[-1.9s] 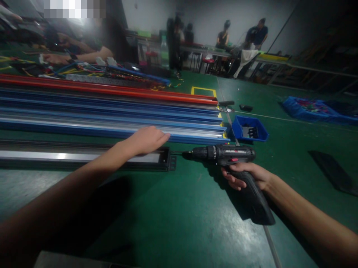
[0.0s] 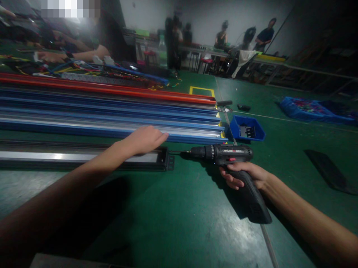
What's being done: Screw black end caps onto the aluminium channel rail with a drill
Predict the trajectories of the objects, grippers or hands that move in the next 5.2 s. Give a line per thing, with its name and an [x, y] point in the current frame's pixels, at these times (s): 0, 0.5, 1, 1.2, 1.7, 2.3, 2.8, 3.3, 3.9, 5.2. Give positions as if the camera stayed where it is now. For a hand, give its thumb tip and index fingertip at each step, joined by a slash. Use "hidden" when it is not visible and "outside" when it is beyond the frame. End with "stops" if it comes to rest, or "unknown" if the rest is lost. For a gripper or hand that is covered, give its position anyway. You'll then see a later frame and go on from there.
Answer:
right hand: [228, 167]/[224, 174] [227, 167]/[221, 173] [228, 167]/[221, 173] [228, 167]/[221, 173] [229, 167]/[216, 168] [228, 167]/[217, 164] stops

